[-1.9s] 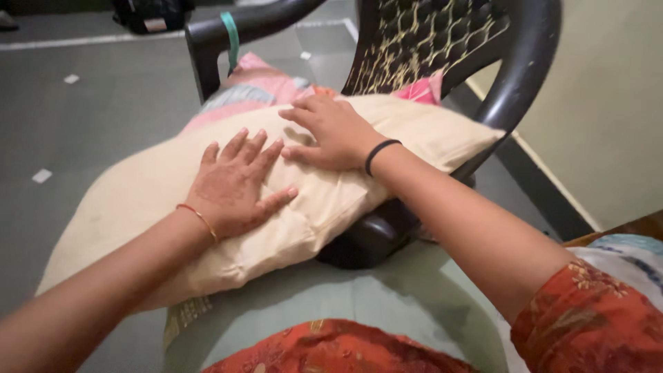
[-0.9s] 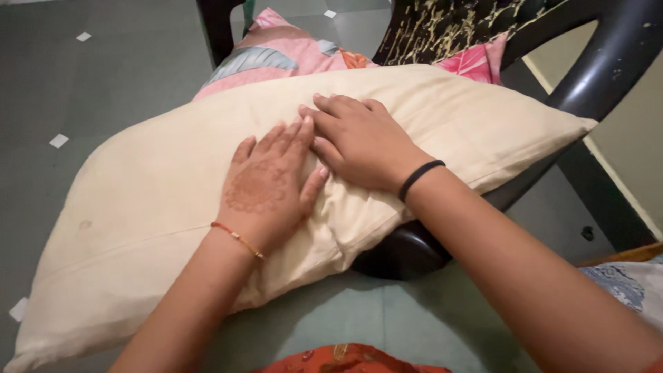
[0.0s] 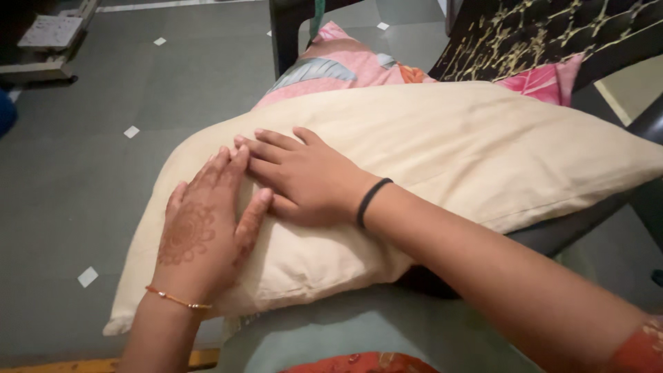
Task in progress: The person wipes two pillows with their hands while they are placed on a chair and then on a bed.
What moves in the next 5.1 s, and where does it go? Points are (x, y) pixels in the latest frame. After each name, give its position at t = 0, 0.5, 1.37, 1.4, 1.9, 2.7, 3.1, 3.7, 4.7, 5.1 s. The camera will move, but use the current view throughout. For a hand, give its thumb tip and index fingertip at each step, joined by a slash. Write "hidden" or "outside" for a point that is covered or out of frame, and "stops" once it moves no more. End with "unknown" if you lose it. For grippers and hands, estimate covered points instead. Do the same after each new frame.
left hand: (264, 197)/(238, 150) (180, 166)/(166, 160) (218, 131)/(205, 115) (227, 132)/(222, 105) (253, 127)/(251, 121) (252, 125)/(256, 116) (237, 116)/(217, 137) (258, 120)/(251, 116) (254, 131)/(260, 115) (230, 123)/(199, 150)
right hand: (261, 201)/(241, 156) (258, 204)/(236, 153) (259, 204)/(243, 157) (259, 204)/(244, 158) (255, 206)/(246, 162) (256, 206)/(243, 161) (257, 204)/(242, 161) (255, 193)/(256, 142) (256, 198)/(258, 152) (257, 196)/(257, 149)

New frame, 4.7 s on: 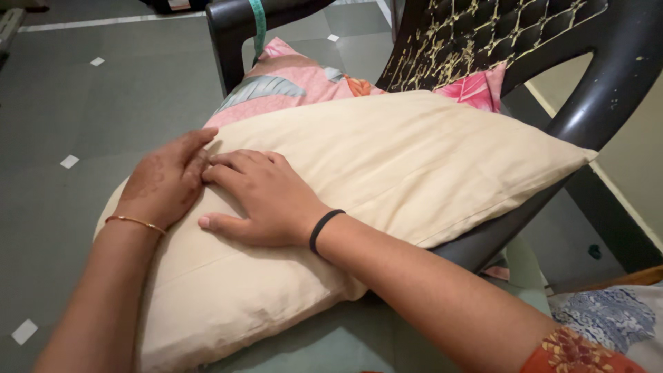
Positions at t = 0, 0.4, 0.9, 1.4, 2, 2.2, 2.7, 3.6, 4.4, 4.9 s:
left hand: (203, 155)/(210, 137) (178, 147)/(148, 177) (204, 150)/(201, 145) (163, 140)/(126, 110) (186, 151)/(155, 164) (187, 153)/(162, 159) (240, 177)/(229, 146) (259, 193)/(252, 155) (260, 184)/(253, 148) (253, 181)/(250, 147)
right hand: (206, 225)/(206, 177) (207, 224)/(205, 175) (206, 225)/(205, 173) (207, 226)/(204, 176) (207, 225)/(206, 175) (207, 224)/(205, 174) (225, 233)/(232, 178) (267, 272)/(278, 184) (285, 206)/(298, 141) (299, 154)/(325, 114)

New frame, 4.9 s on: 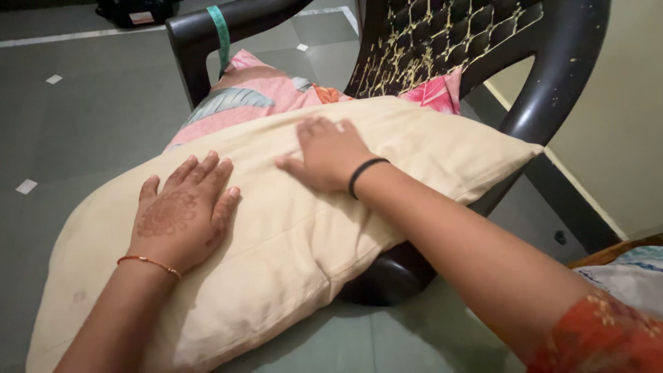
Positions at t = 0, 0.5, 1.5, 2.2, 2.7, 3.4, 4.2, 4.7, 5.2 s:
left hand: (232, 196)/(227, 163) (247, 198)/(223, 164) (226, 144)/(184, 151) (221, 150)/(186, 158) (187, 106)/(194, 132) (195, 103)/(189, 127) (223, 129)/(209, 136) (283, 165)/(259, 139) (339, 233)/(319, 181)
right hand: (276, 166)/(299, 125) (234, 180)/(235, 144) (285, 138)/(299, 127) (279, 135)/(291, 120) (231, 181)/(219, 156) (209, 156)/(202, 144) (231, 192)/(237, 151) (301, 170)/(302, 139) (311, 158)/(303, 144)

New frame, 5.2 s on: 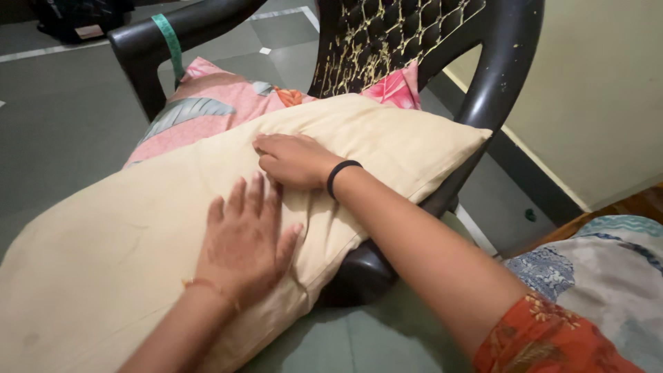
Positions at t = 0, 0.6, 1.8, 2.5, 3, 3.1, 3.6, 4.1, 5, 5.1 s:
left hand: (296, 230)/(272, 181) (267, 276)/(301, 266) (293, 244)/(284, 238) (341, 162)/(328, 141) (328, 155)/(319, 141) (316, 153)/(308, 146) (329, 163)/(312, 140) (285, 149)/(263, 131) (264, 110)/(247, 110) (265, 111)/(248, 110)
right hand: (265, 159)/(258, 147) (266, 157)/(259, 145) (285, 190)/(276, 163) (343, 205)/(351, 150) (328, 164)/(311, 133) (317, 179)/(295, 131) (356, 133)/(352, 128) (298, 145)/(302, 118) (273, 147)/(266, 141) (271, 148)/(266, 129)

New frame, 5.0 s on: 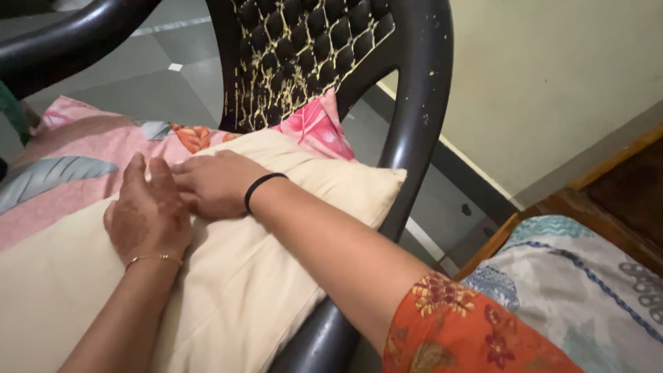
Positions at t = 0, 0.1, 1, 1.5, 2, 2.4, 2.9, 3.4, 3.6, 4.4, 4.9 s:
left hand: (160, 162)/(144, 158) (162, 163)/(145, 159) (189, 169)/(148, 159) (179, 170)/(157, 161) (220, 181)/(207, 164) (253, 206)/(221, 172) (332, 162)/(308, 152) (269, 161)/(237, 155) (310, 198)/(264, 184) (324, 161)/(282, 141) (424, 219)/(391, 183)
right hand: (183, 201)/(177, 191) (178, 204)/(174, 177) (168, 190)/(167, 176) (210, 152)/(231, 132) (224, 211)/(226, 163) (329, 161)/(335, 160) (382, 85)/(347, 75) (406, 71)/(356, 67) (406, 71)/(359, 66) (397, 78)/(354, 75) (400, 77)/(355, 75)

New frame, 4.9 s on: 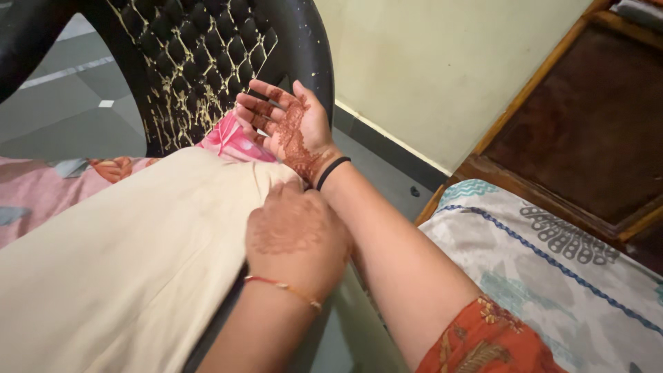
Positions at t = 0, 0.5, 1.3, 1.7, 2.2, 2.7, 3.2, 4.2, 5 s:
cream pillow: (81, 300) (81, 300) (81, 300) (81, 300) outside outside outside outside (662, 283)
left hand: (329, 206)/(298, 179) (279, 166)/(247, 167) (309, 235)/(301, 190) (143, 245)/(114, 212) (16, 300)/outside outside outside outside/(545, 101) outside
right hand: (296, 80)/(254, 84) (293, 81)/(249, 85) (282, 85)/(248, 92) (206, 151)/(205, 147) (168, 269)/(122, 220) (144, 244)/(140, 229) (64, 140)/(90, 122) outside outside

